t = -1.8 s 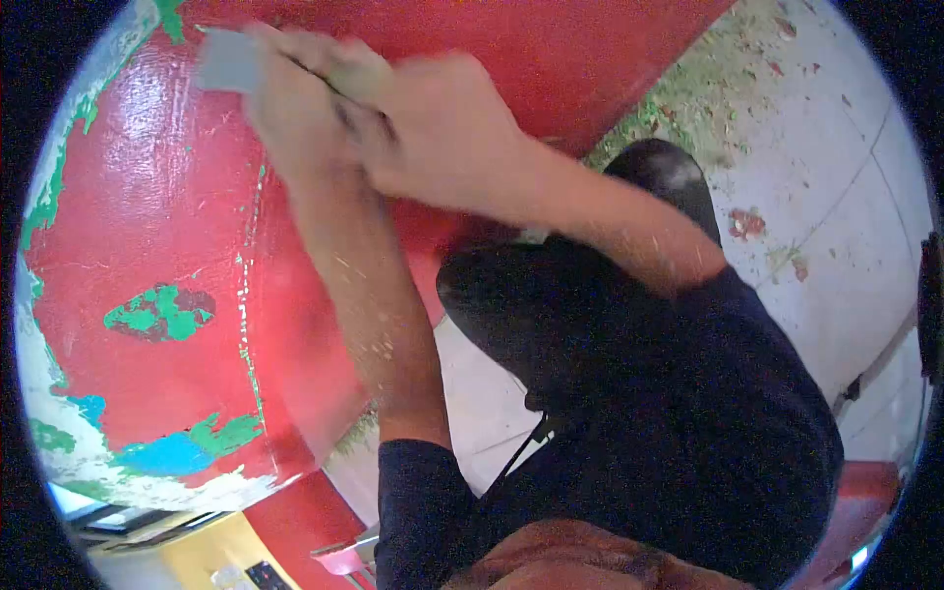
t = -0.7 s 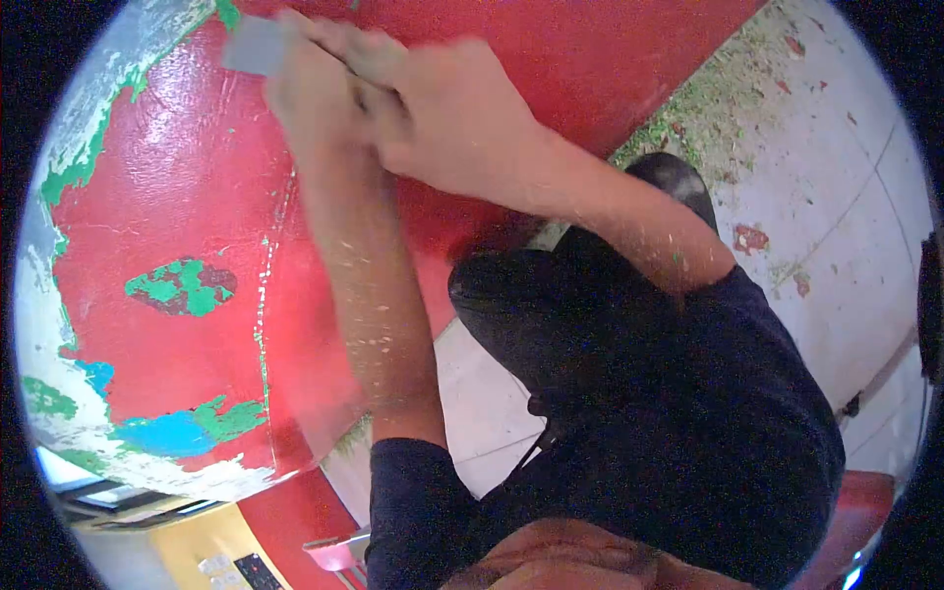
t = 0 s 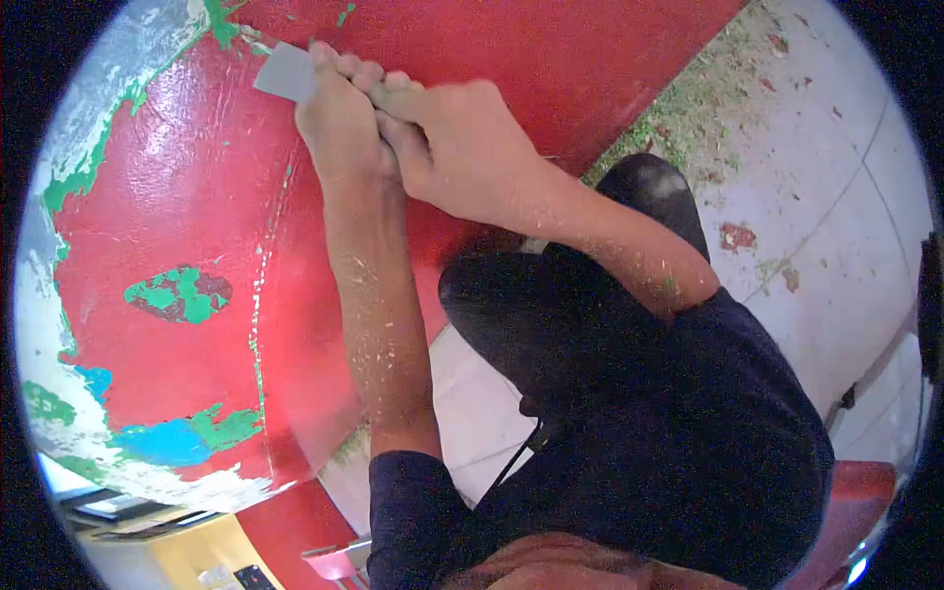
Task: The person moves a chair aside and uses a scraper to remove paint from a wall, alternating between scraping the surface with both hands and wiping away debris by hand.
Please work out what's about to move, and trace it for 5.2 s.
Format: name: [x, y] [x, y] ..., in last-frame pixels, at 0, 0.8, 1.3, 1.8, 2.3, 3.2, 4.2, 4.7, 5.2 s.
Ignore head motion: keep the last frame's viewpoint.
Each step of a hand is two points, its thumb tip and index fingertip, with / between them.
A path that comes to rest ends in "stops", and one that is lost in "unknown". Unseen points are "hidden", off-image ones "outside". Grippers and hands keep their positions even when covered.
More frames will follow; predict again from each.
metal paint scraper with wooden handle: [307, 81] [527, 30] [612, 19] [528, 44] [340, 102] [318, 102] [263, 85] [263, 83] [330, 111]
left hand: [308, 40]/[337, 54] [231, 51]/[223, 29] [230, 40]/[236, 19] [342, 104]/[355, 112] [318, 87]/[367, 77] [327, 84]/[360, 76] [279, 64]/[317, 66] [297, 69]/[331, 76] [332, 88]/[365, 93]
right hand: [387, 120]/[364, 94] [547, 62]/[537, 43] [625, 40]/[613, 24] [557, 71]/[535, 50] [401, 128]/[370, 100] [373, 123]/[343, 108] [339, 137]/[329, 129] [332, 129]/[308, 108] [391, 151]/[376, 140]

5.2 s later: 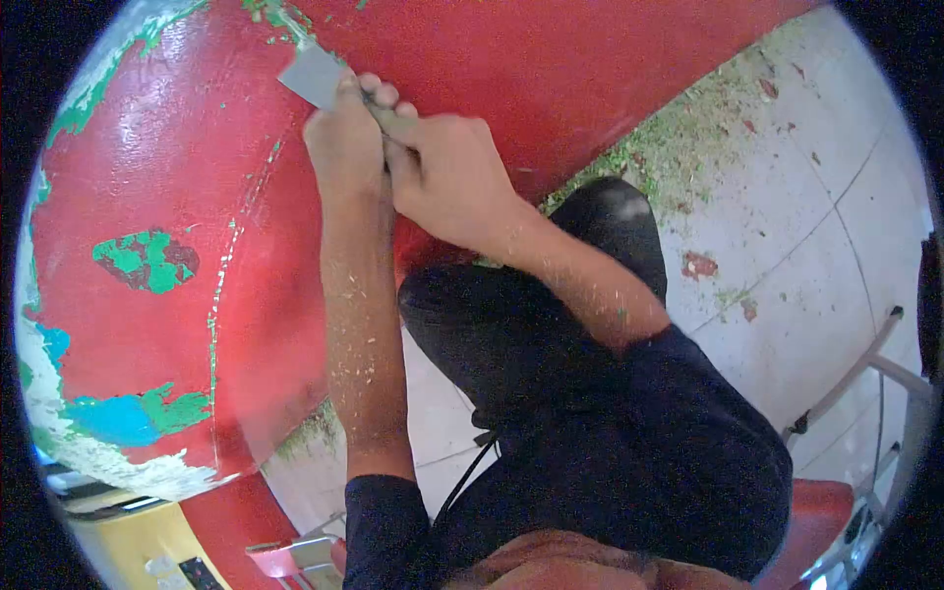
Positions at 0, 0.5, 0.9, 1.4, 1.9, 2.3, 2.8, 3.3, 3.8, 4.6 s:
metal paint scraper with wooden handle: [336, 90] [315, 70] [346, 90] [342, 100] [318, 66] [335, 84] [537, 89] [411, 151] [380, 89] [360, 75]
left hand: [342, 68]/[372, 79] [336, 59]/[367, 80] [346, 66]/[377, 81] [345, 84]/[374, 92] [342, 51]/[371, 78] [338, 65]/[371, 77] [278, 69]/[247, 60] [380, 146]/[421, 119] [353, 73]/[393, 80] [338, 61]/[377, 80]
right hand: [389, 139]/[375, 126] [374, 127]/[355, 101] [404, 147]/[408, 140] [398, 156]/[393, 143] [376, 125]/[367, 110] [396, 137]/[373, 103] [552, 112]/[543, 88] [445, 184]/[432, 140] [426, 137]/[426, 112] [421, 136]/[417, 123]

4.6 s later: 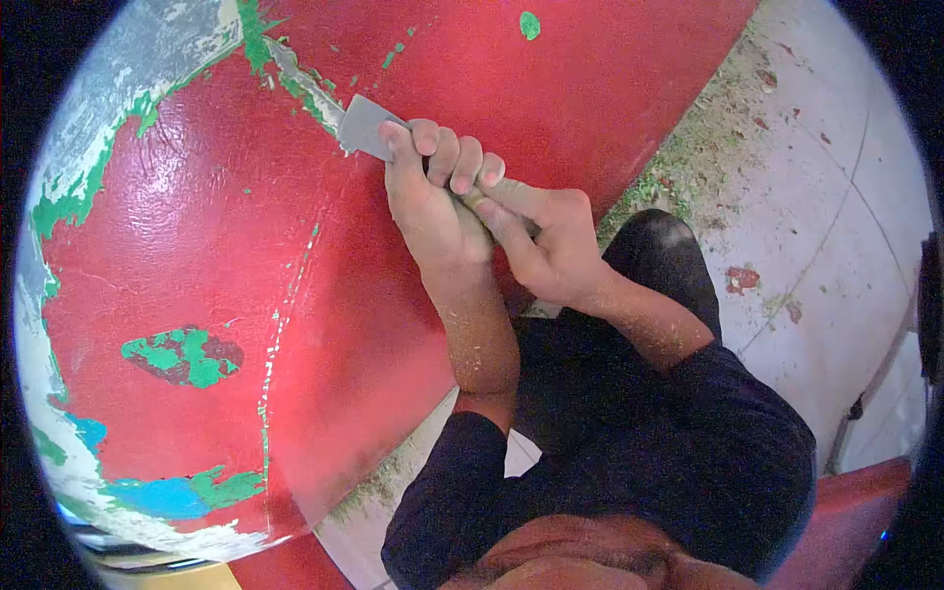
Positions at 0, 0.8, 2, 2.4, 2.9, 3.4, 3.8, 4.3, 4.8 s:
metal paint scraper with wooden handle: [401, 146] [419, 158] [382, 157] [425, 174] [421, 149] [416, 166] [392, 154] [377, 156] [406, 169]
left hand: [373, 131]/[422, 151] [393, 131]/[432, 155] [380, 139]/[419, 157] [399, 145]/[439, 160] [373, 138]/[440, 129] [375, 145]/[430, 157] [364, 130]/[418, 154] [341, 127]/[397, 158] [378, 143]/[429, 169]
right hand: [481, 210]/[473, 195] [496, 205]/[477, 191] [464, 180]/[451, 175] [504, 205]/[501, 204] [498, 207]/[483, 198] [494, 212]/[482, 209] [477, 219]/[469, 212] [459, 219]/[441, 204] [479, 218]/[466, 210]

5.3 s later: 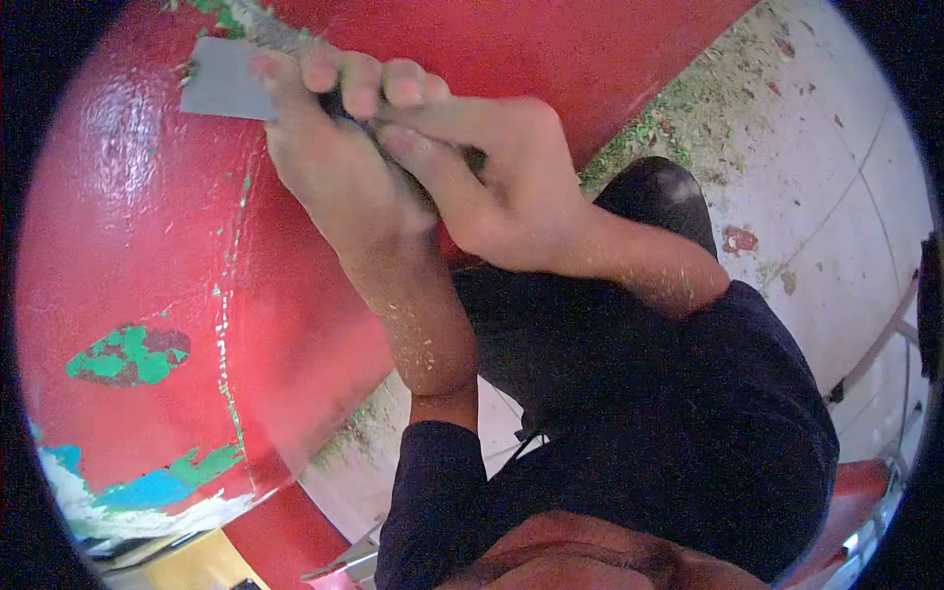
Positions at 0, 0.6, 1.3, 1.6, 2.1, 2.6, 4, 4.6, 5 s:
metal paint scraper with wooden handle: [310, 94] [364, 125] [545, 127] [579, 100] [612, 112] [678, 145] [347, 95] [411, 98] [390, 105]
left hand: [249, 80]/[312, 90] [317, 83]/[380, 112] [261, 185]/[199, 106] [456, 193]/[456, 129] unknown
right hand: [406, 142]/[383, 125] [444, 174]/[419, 166] [622, 169]/[550, 125] [621, 125]/[582, 103] [650, 156]/[609, 121] [713, 232]/[676, 135] [448, 148]/[427, 162] [460, 138]/[436, 124] [459, 163]/[432, 131]

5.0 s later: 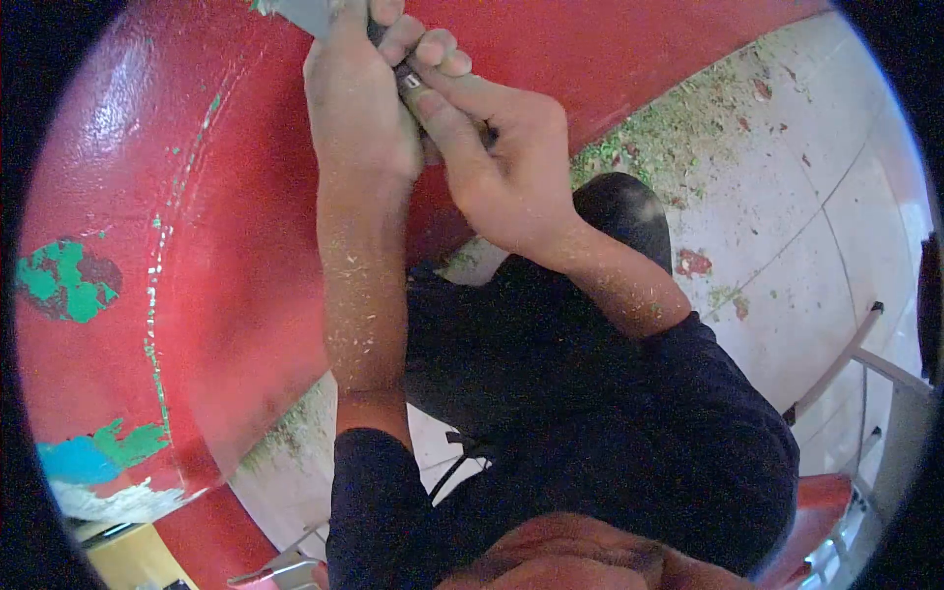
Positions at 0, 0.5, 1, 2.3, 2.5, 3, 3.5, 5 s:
metal paint scraper with wooden handle: [376, 37] [346, 53] [387, 58] outside outside [322, 49] [319, 30] [321, 43]
left hand: outside/[380, 16] [331, 1]/[363, 18] [250, 224]/[192, 190] unknown
right hand: [428, 99]/[408, 70] [393, 93]/[394, 127] [440, 89]/[403, 68] [667, 30]/outside [609, 7]/outside [415, 100]/[382, 89] [410, 89]/[393, 99] [404, 106]/[404, 126]

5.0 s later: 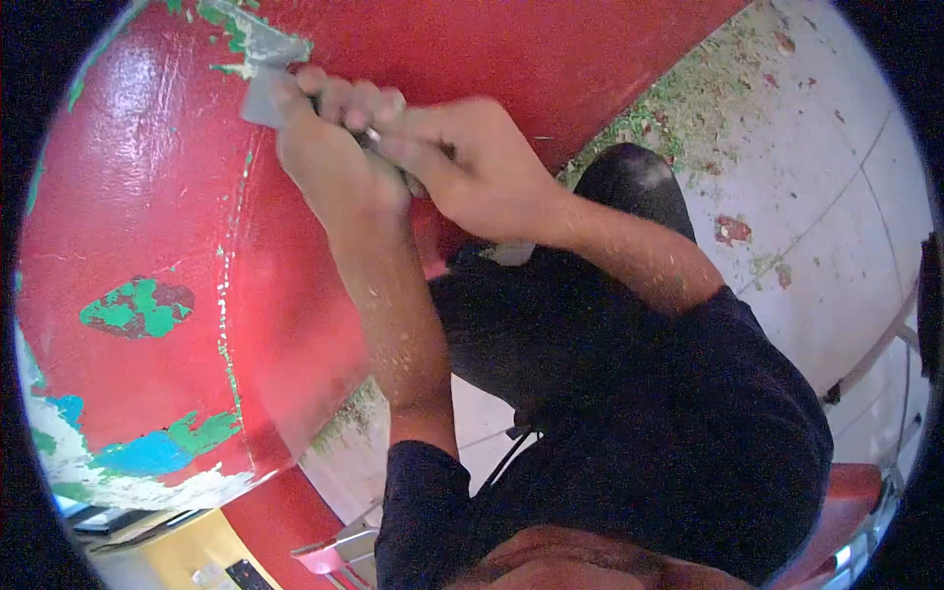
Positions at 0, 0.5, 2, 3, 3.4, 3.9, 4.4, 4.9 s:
metal paint scraper with wooden handle: [316, 108] [337, 113] [331, 73] [317, 82] [265, 76] [332, 98] outside outside
left hand: [277, 88]/[316, 86] [273, 73]/[327, 72] [289, 27]/[303, 50] [286, 40]/[321, 52] [255, 38]/[296, 54] [296, 57]/[336, 71] [314, 43]/[244, 1] [321, 53]/outside
right hand: [395, 145]/[402, 158] [384, 122]/[365, 142] [390, 121]/[372, 99] [385, 128]/[383, 122] [313, 102]/[306, 113] [398, 123]/[407, 163] [563, 28]/outside [620, 18]/outside

